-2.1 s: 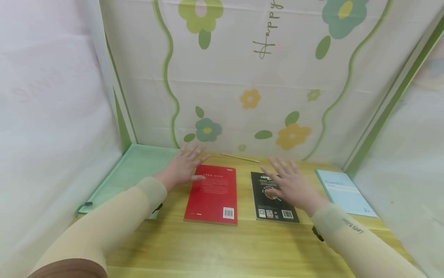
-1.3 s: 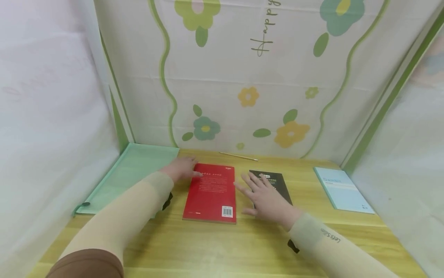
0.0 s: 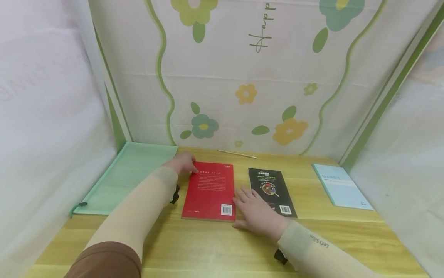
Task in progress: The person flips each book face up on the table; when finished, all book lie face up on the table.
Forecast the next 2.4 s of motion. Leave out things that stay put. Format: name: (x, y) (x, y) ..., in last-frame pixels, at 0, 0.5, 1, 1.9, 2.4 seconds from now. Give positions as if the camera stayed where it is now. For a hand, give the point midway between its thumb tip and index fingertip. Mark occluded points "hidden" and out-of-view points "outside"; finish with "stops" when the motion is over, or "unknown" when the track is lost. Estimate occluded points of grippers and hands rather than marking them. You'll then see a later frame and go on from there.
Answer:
right hand: (231, 213) (233, 218) (231, 222) stops

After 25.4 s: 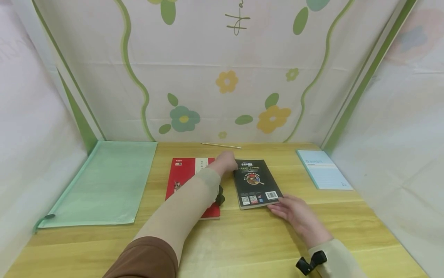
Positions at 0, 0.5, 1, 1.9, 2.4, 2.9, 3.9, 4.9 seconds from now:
black book: (257, 182) (257, 181) (256, 181) (256, 182) (256, 179) (257, 177) (259, 175) (261, 172)
left hand: (235, 166) (235, 166) (236, 167) (232, 161) (233, 157) (236, 153) (240, 148) (241, 145)

